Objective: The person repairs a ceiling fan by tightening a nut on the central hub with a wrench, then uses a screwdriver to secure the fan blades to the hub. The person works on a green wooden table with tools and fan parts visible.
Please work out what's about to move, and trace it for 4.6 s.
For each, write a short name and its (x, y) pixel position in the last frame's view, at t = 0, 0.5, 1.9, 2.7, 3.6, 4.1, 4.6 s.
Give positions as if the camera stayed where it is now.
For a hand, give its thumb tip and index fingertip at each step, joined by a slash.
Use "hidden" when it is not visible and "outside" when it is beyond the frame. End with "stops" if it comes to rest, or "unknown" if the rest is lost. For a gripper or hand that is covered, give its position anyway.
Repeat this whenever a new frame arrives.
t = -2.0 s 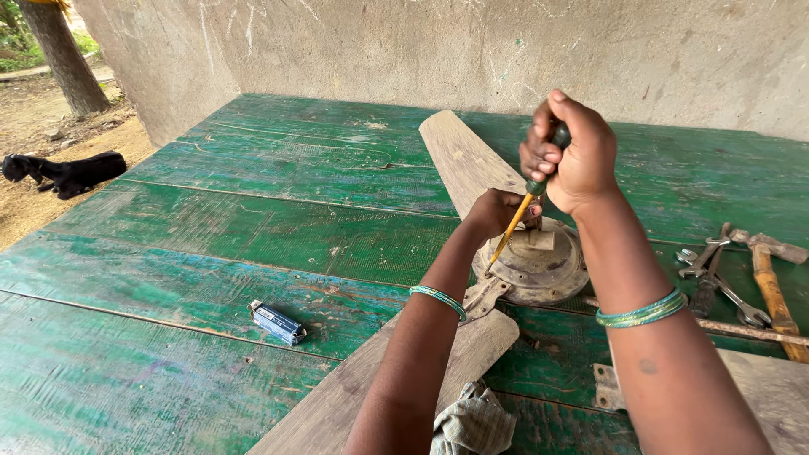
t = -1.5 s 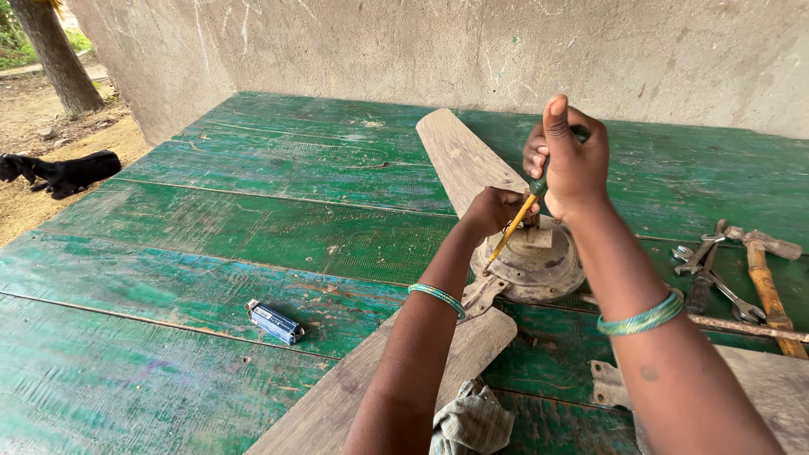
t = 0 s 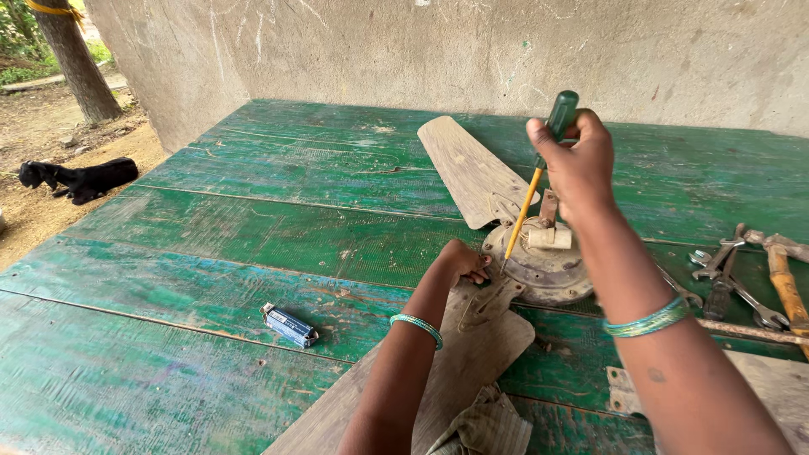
screwdriver with green handle and yellow shaft: (537, 177) (538, 167) (567, 178) (572, 177) (584, 165) (630, 143) (632, 217)
left hand: (493, 258)/(480, 275) (491, 252)/(475, 262) (540, 227)/(532, 213) (540, 235)/(520, 221) (495, 277)/(500, 260) (499, 271)/(497, 268) (515, 270)/(514, 262)
right hand: (526, 121)/(551, 132) (559, 143)/(545, 125) (561, 124)/(551, 118) (553, 107)/(576, 130) (600, 99)/(591, 95) (663, 113)/(663, 113) (650, 211)/(649, 208)

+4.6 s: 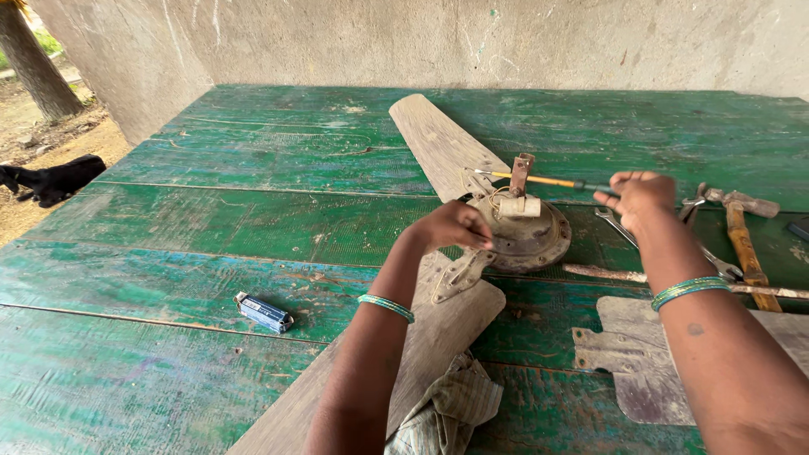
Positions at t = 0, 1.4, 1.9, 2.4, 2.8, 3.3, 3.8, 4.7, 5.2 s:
screwdriver with green handle and yellow shaft: (560, 182) (576, 226) stops
dusty beige fan blade: (339, 383) (339, 383) (339, 383) (362, 377) (259, 303) (307, 233) (316, 209) (302, 222) (294, 222)
left hand: (487, 248)/(487, 240) (521, 322)/(534, 310) (448, 241)/(423, 247) (431, 254)/(421, 264) (454, 214)/(433, 212) (446, 197)/(437, 194) (409, 188)/(392, 182) (395, 219)/(377, 210) (484, 181)/(474, 170)
right hand: (617, 183)/(616, 180) (576, 239)/(582, 215) (503, 298)/(479, 251) (494, 322)/(441, 288) (462, 312)/(441, 271) (450, 208)/(451, 213) (434, 208)/(432, 212) (421, 222)/(427, 221) (478, 153)/(477, 149)

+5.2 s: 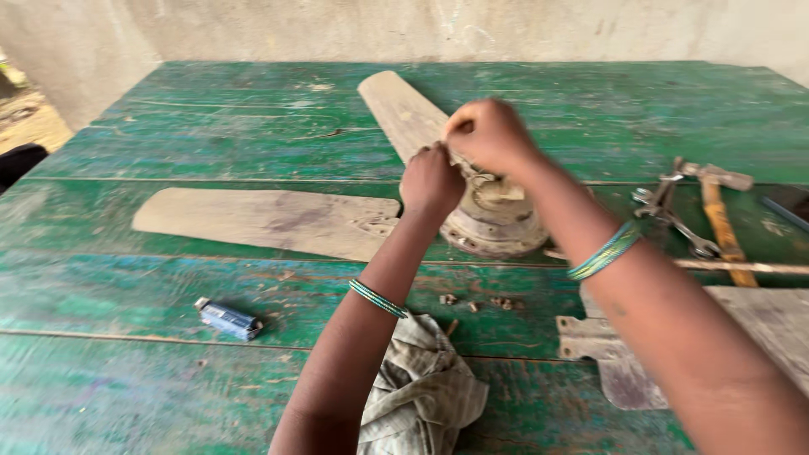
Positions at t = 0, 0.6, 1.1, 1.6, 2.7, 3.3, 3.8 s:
dusty fan blade with dark purple smudges: (771, 339) (771, 339) (796, 353) (793, 335) (423, 80) (295, 110) (262, 164)
left hand: (457, 168)/(446, 157) (627, 282)/(598, 270) (628, 278)/(606, 279) (608, 251)/(585, 255) (339, 135)/(352, 154) (293, 194)/(305, 205) (289, 218)/(287, 218)
right hand: (448, 139)/(447, 134) (612, 232)/(607, 235) (651, 300)/(635, 284) (621, 272)/(610, 268) unknown

